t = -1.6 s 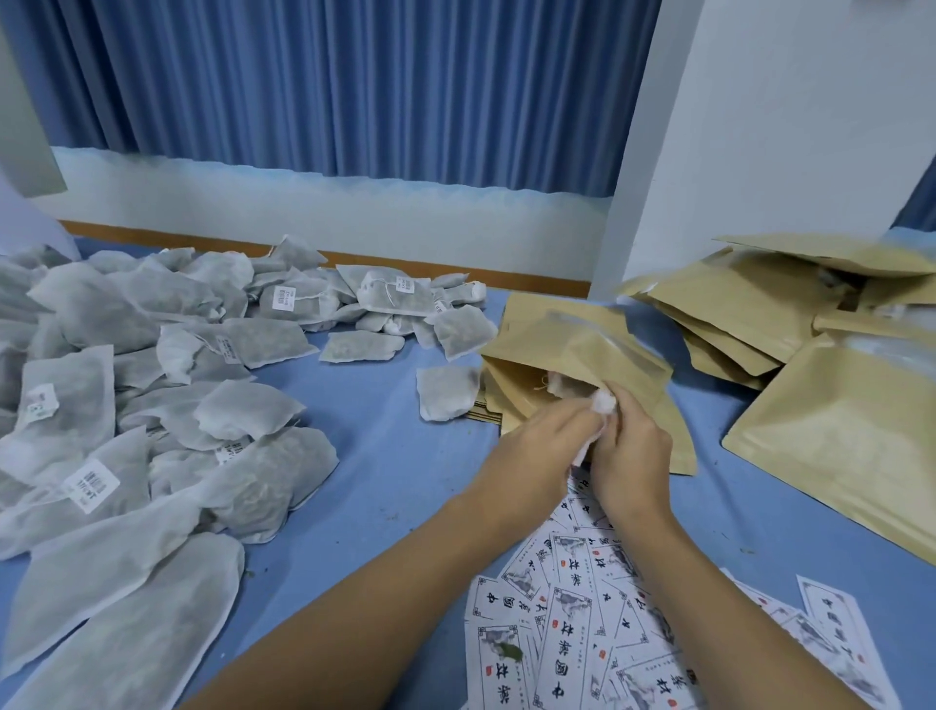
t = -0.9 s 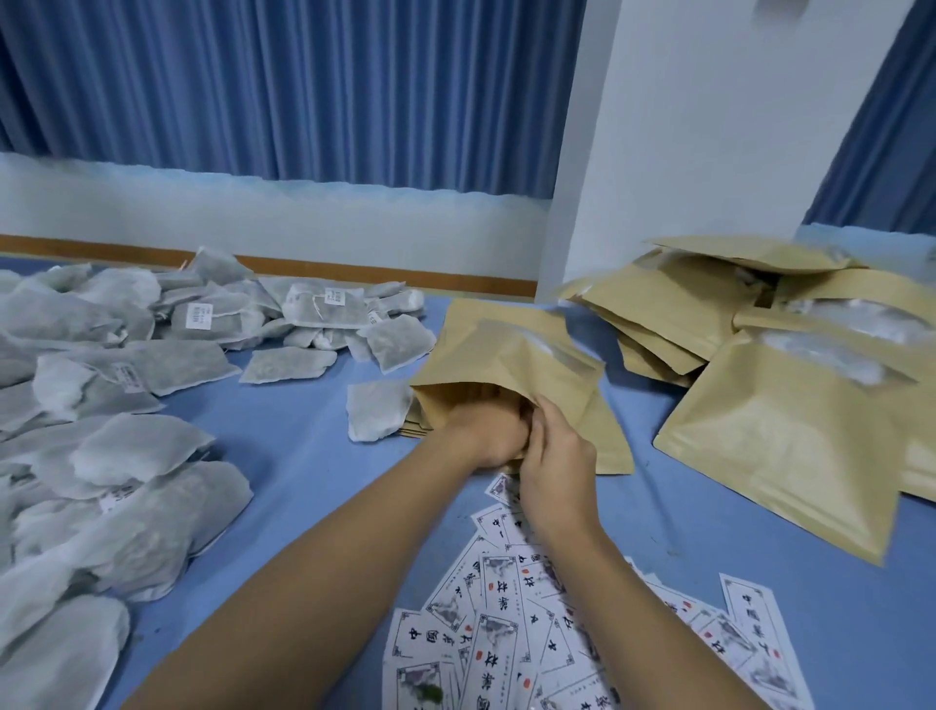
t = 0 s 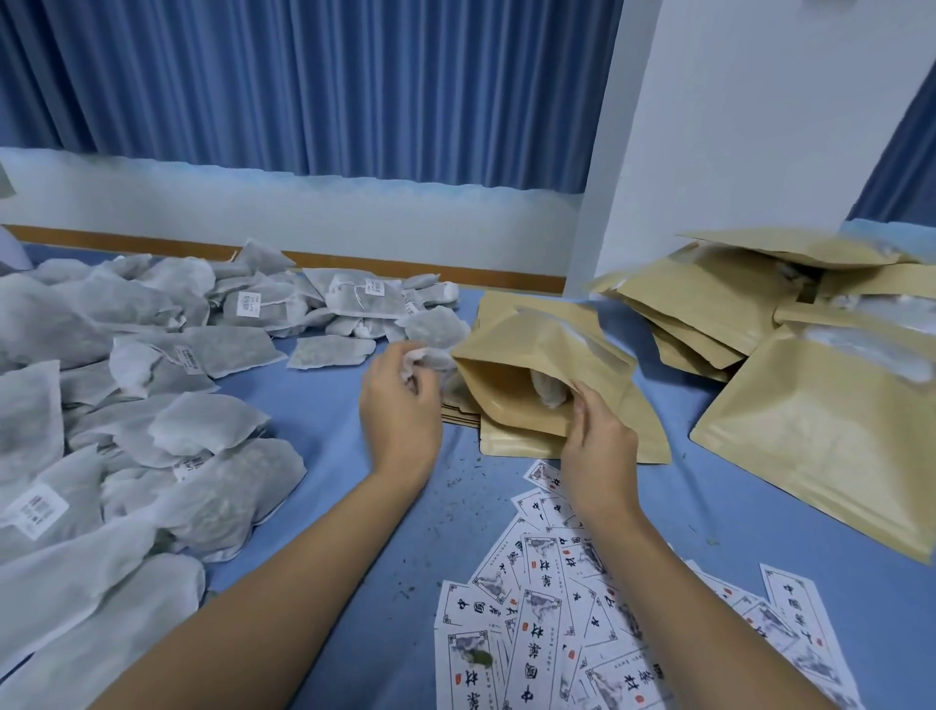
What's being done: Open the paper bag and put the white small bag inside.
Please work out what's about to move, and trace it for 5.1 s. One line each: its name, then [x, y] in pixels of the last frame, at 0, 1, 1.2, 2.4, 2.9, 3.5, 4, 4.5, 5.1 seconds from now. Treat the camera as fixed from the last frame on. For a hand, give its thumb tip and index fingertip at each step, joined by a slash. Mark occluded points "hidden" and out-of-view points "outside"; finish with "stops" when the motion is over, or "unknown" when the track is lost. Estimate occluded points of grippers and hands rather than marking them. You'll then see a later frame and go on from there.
brown paper bag: [541, 369] [499, 374] [512, 379] [530, 392] [509, 402] [506, 405] [503, 405] [514, 414] [522, 418]
right hand: [583, 404]/[571, 379] [551, 417]/[534, 371] [576, 405]/[557, 370] [581, 478]/[540, 448] [588, 451]/[588, 477] [574, 453]/[588, 492] [574, 452]/[573, 475] [575, 458]/[575, 473] [567, 456]/[574, 493]

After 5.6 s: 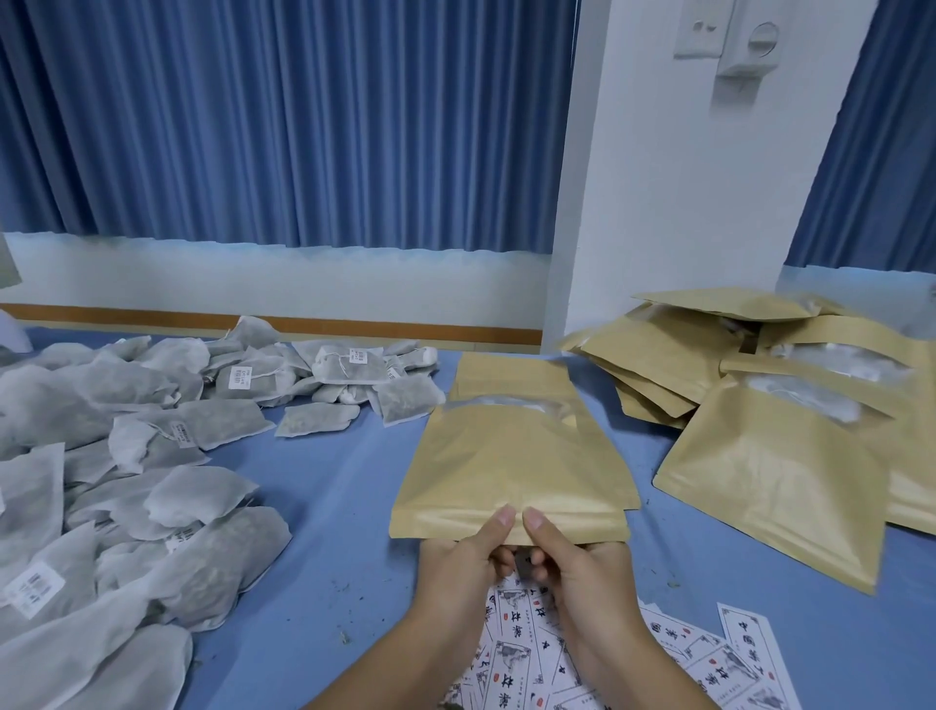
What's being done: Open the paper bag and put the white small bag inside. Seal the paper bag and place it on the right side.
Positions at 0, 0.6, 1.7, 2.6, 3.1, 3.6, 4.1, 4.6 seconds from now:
brown paper bag: [506, 468] [525, 468] [715, 399] [901, 535] stops
left hand: [514, 512]/[510, 538] [474, 499]/[505, 525] [627, 428]/[622, 384] [610, 411]/[615, 408] [533, 506]/[515, 455] [521, 501]/[499, 484] [511, 484]/[490, 493] [523, 478]/[525, 510]
right hand: [523, 514]/[533, 541] [538, 511]/[543, 506] [715, 466]/[706, 464] [679, 414]/[660, 405] [534, 510]/[549, 461] [530, 501]/[544, 485] [543, 499]/[550, 506] [532, 506]/[524, 529]

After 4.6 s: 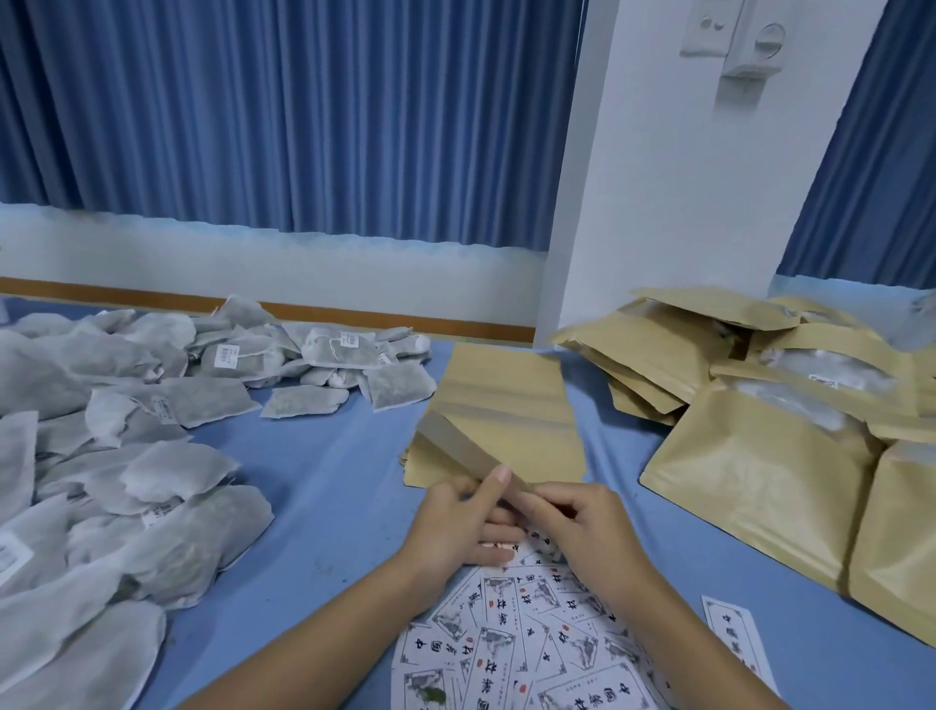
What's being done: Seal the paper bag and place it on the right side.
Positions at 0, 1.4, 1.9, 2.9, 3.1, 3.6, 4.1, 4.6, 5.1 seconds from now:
brown paper bag: [500, 436] [493, 438] [495, 448] [495, 422] [507, 415] [513, 424] [508, 424] [502, 418] [486, 425]
printed label card: hidden hidden hidden hidden hidden hidden [540, 563] [518, 518] hidden
left hand: [514, 465]/[514, 498] [492, 490]/[508, 534] [503, 529]/[510, 564] [499, 452]/[478, 443] [547, 437]/[540, 420] [560, 635]/[552, 561] [546, 568]/[515, 558] [500, 506]/[499, 513] [490, 491]/[496, 469]
right hand: [521, 494]/[512, 516] [516, 499]/[517, 517] [544, 502]/[546, 525] [584, 510]/[552, 433] [586, 484]/[570, 405] [582, 506]/[540, 428] [577, 513]/[533, 433] [567, 504]/[529, 429] [563, 509]/[522, 433]

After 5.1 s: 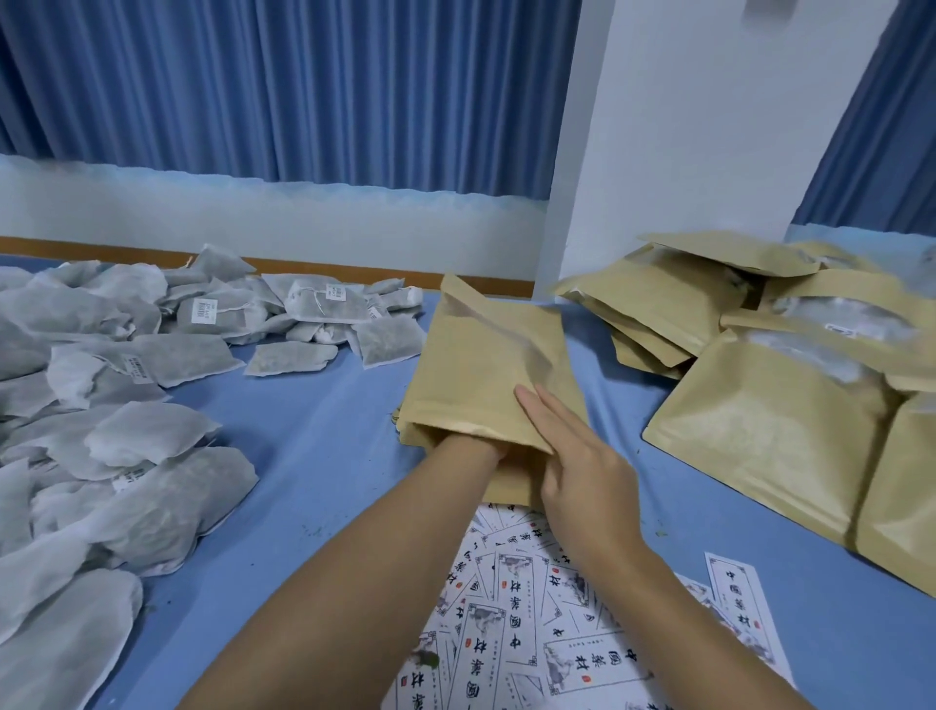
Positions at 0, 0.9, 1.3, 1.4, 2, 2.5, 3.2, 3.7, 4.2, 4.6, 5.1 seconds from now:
brown paper bag: [483, 381] [455, 383] [453, 382] [453, 382] [478, 374] [474, 360] [460, 359] [472, 314] [481, 344] stops
white sachet: [186, 501] [158, 515] [161, 509] [196, 497] [433, 459] [464, 462] hidden hidden hidden hidden hidden
white sachet: [326, 302] [326, 302] [326, 302] [326, 302] [326, 302] [326, 302] [326, 302] [326, 302] [322, 300] [319, 298] [366, 335]
white sachet: [388, 340] [388, 340] [388, 340] [388, 340] [388, 340] [388, 340] [388, 340] [388, 340] [388, 340] [388, 340] [377, 373]
left hand: [487, 449]/[494, 426] [277, 493]/[303, 437] [257, 495]/[304, 443] [296, 473]/[339, 418] [428, 481]/[440, 419] [480, 418]/[469, 423] [473, 427]/[481, 424] [491, 345]/[498, 351] [375, 286]/[359, 264] [391, 320]/[360, 301] [372, 353]/[371, 324]
right hand: [563, 468]/[521, 388] [466, 421]/[457, 383] [461, 428]/[454, 393] [464, 427]/[456, 394] [480, 424]/[471, 399] [511, 411]/[494, 381] [495, 414]/[480, 375] [509, 350]/[495, 307] [513, 367]/[505, 341] [514, 371]/[505, 345] [509, 378]/[498, 350]

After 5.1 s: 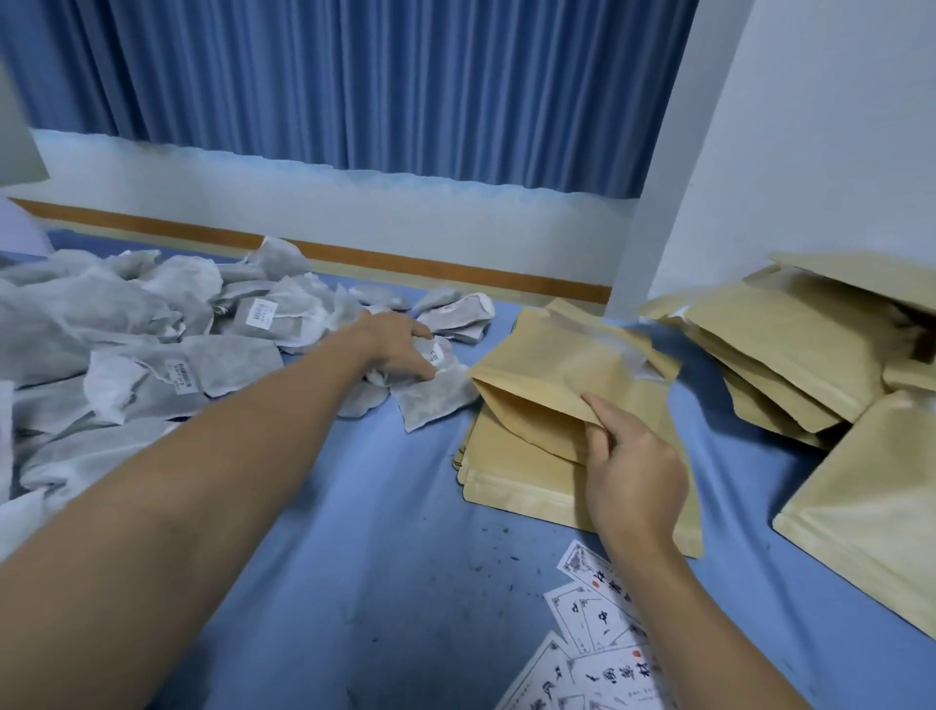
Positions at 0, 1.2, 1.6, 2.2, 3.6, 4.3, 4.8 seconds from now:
brown paper bag: [573, 381] [584, 395] [593, 393] [552, 420] [583, 410] [577, 425] [587, 420]
white sachet: [427, 351] [603, 504] hidden hidden hidden hidden hidden
white sachet: [436, 395] [437, 483] [437, 483] [437, 483] [608, 501] hidden hidden
left hand: [432, 374]/[432, 337] [524, 505]/[567, 476] [561, 461]/[565, 454] [592, 501]/[598, 512] [580, 505]/[576, 478] [613, 430]/[609, 424] [448, 417]/[446, 388]
right hand: [600, 428]/[588, 391] [630, 507]/[599, 466] [637, 476]/[620, 432] [620, 473]/[612, 428] [647, 469]/[632, 429] [654, 478]/[644, 427] [653, 472]/[638, 432]

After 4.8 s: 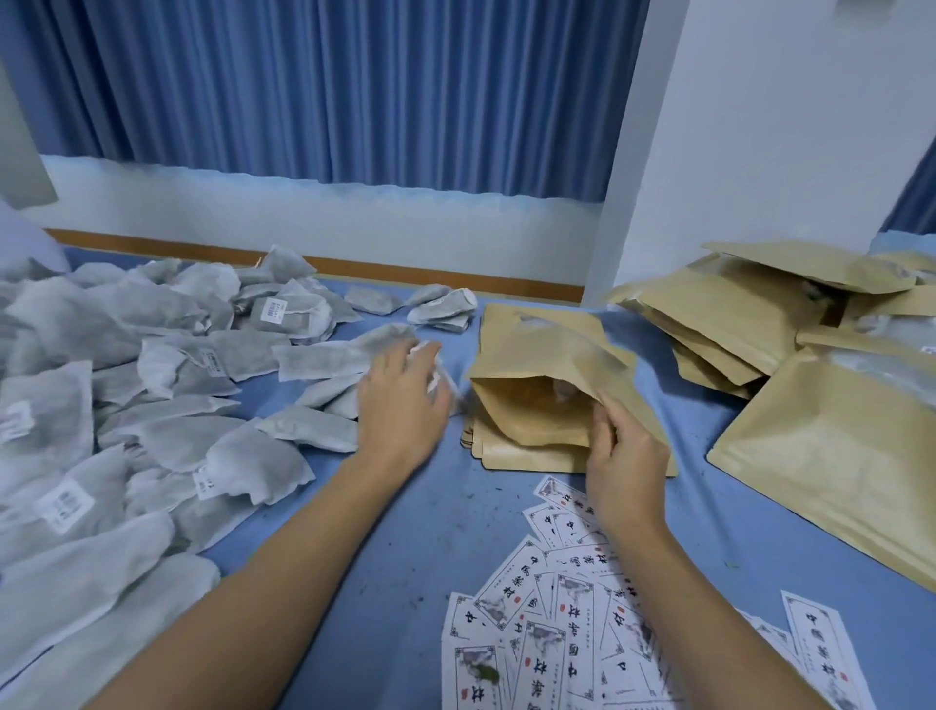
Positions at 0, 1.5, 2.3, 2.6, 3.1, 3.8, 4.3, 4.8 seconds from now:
brown paper bag: [553, 378] [545, 373] [538, 372] [550, 373] [558, 371] [563, 358] [565, 369] [567, 373]
white sachet: hidden [395, 396] [395, 396] [404, 385] [495, 335] hidden hidden hidden
left hand: [441, 381]/[438, 359] [558, 394]/[551, 383] [466, 386]/[485, 396] [422, 419]/[414, 374] [466, 378]/[463, 345] [530, 424]/[557, 408] [535, 405]/[527, 401] [575, 450]/[565, 469]
right hand: [605, 414]/[593, 385] [590, 426]/[575, 385] [600, 415]/[588, 387] [605, 418]/[593, 385] [606, 419]/[594, 387] [608, 414]/[599, 379] [577, 422]/[567, 377] [633, 398]/[627, 359]

